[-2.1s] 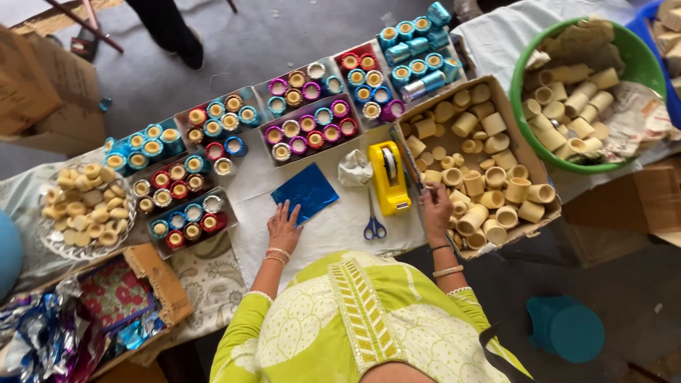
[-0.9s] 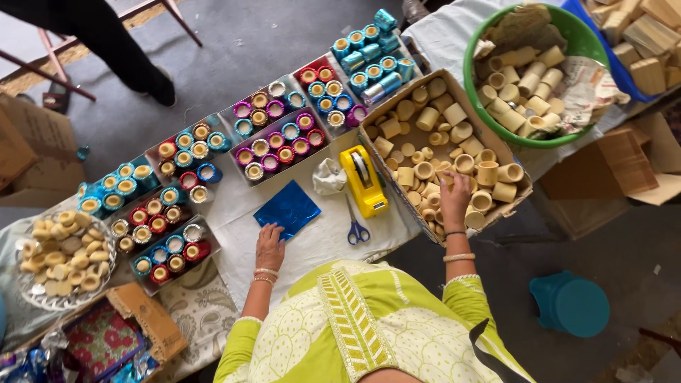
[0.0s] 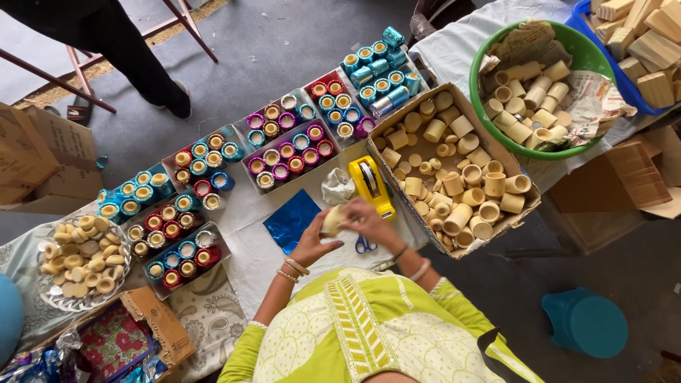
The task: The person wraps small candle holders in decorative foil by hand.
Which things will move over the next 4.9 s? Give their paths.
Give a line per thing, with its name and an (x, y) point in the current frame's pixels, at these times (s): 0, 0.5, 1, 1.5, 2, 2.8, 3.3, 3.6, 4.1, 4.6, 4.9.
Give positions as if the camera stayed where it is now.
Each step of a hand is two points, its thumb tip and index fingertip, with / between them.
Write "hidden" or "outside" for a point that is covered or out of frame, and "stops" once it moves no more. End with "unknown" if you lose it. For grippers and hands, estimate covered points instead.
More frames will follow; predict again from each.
wooden cylindrical candle holder: (334, 220) (302, 235) (305, 235) (308, 235) (299, 223) (307, 216) (276, 249) (277, 251) (279, 253) (281, 251) (303, 240)
crumpled white cloth: (337, 187) (328, 185) (303, 227) (310, 227) (296, 214) (332, 229) (395, 201) (387, 200) (391, 198) (406, 212) (406, 212)
left hand: (341, 242)/(333, 213) (315, 246)/(304, 231) (319, 247)/(312, 228) (321, 248)/(317, 233) (292, 213)/(301, 204) (316, 227)/(304, 214) (288, 253)/(272, 239) (289, 256)/(273, 242) (291, 260)/(276, 244) (293, 259)/(279, 243) (312, 251)/(298, 230)
right hand: (338, 227)/(340, 215) (335, 189)/(328, 181) (311, 236)/(308, 232) (317, 235)/(313, 230) (298, 236)/(287, 217) (327, 212)/(326, 223) (394, 209)/(394, 200) (392, 211)/(390, 190) (393, 204)/(393, 194) (372, 216)/(374, 206) (308, 244)/(306, 220)

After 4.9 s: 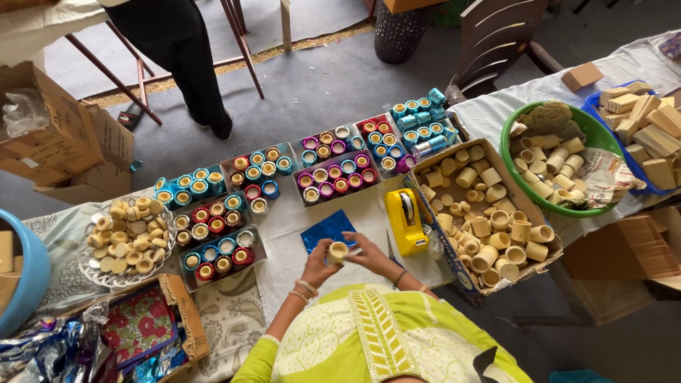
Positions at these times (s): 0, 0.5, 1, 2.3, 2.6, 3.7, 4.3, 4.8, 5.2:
wooden cylindrical candle holder: (337, 252) (352, 236) (326, 234) hidden hidden (340, 228) stops
left hand: (344, 265)/(333, 243) (325, 282)/(323, 257) (321, 282)/(322, 264) (333, 238)/(328, 235) (327, 238)/(327, 225) (334, 235)/(333, 226) stops
right hand: (344, 256)/(343, 233) (344, 244)/(349, 229) (320, 246)/(324, 222) (334, 237)/(332, 234) (339, 241)/(331, 237) (342, 257)/(342, 249) (346, 251)/(347, 248) (358, 255)/(346, 246) (351, 240)/(347, 234)

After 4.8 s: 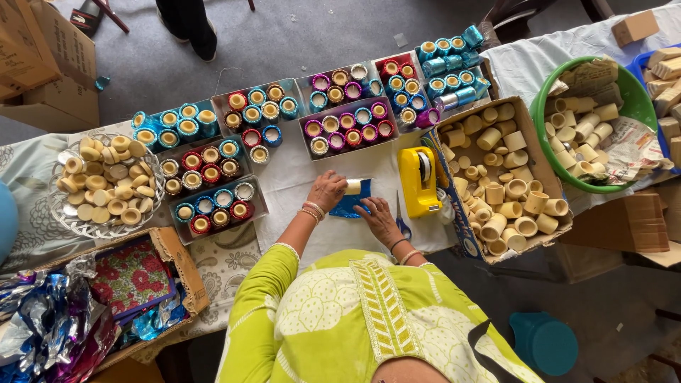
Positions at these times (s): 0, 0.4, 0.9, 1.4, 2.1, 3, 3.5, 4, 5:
blue and silver foil sheet: (351, 199) (355, 191) (353, 185) (351, 184) (351, 184) (350, 186) (350, 185) (351, 183) (361, 186)
right hand: (367, 215)/(356, 206) (363, 200)/(359, 194) (356, 192)/(359, 186) (355, 188)/(359, 183) (356, 184)/(353, 179) (356, 192)/(355, 187) (355, 188)/(356, 185) (352, 184)/(356, 176) (423, 182)/(423, 180)

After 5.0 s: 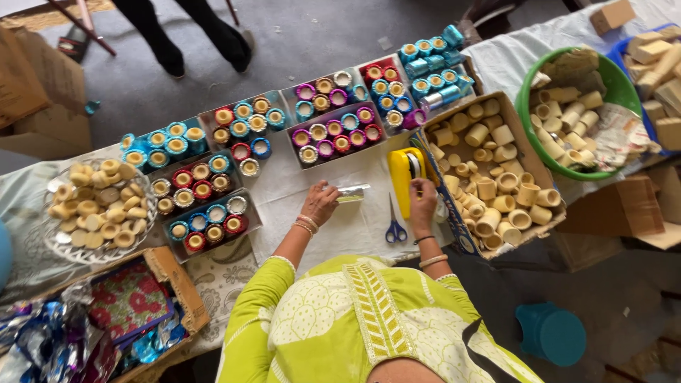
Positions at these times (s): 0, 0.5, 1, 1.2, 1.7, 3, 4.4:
right hand: (411, 184)/(411, 182) (418, 190)/(421, 189) (392, 191)/(393, 183) (418, 188)/(421, 181) (422, 192)/(427, 194) (425, 207)/(430, 209) (425, 210)/(424, 210)

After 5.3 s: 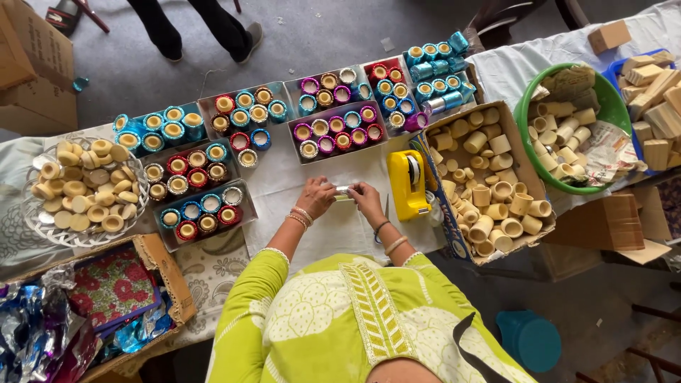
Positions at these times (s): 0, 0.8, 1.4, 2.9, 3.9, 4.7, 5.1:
left hand: (334, 200)/(338, 193) (333, 199)/(338, 193) (332, 199)/(337, 189) (334, 198)/(331, 184) stops
right hand: (349, 189)/(349, 190) (346, 188)/(350, 182) (367, 191)/(365, 186) (419, 204)/(423, 203) (418, 214)/(418, 213) (336, 190)/(338, 189) (338, 188)/(338, 188)

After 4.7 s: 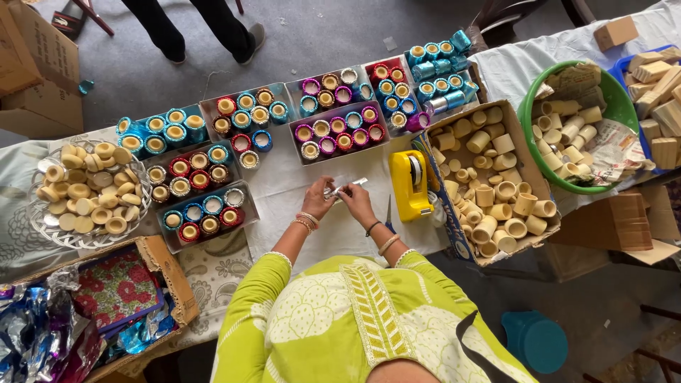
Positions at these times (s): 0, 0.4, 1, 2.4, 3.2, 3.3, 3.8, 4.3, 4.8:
left hand: (336, 197)/(332, 180) (338, 197)/(333, 180) (336, 195)/(332, 178) (333, 190)/(331, 181) (342, 203)/(339, 185) (342, 205)/(336, 186) (337, 202)/(334, 194) stops
right hand: (338, 190)/(341, 190) (340, 188)/(341, 189) (340, 186)/(340, 188) (346, 191)/(348, 183) (342, 205)/(351, 185) (344, 204)/(349, 185) (344, 211)/(347, 191) (344, 209)/(348, 190) (344, 204)/(350, 189)

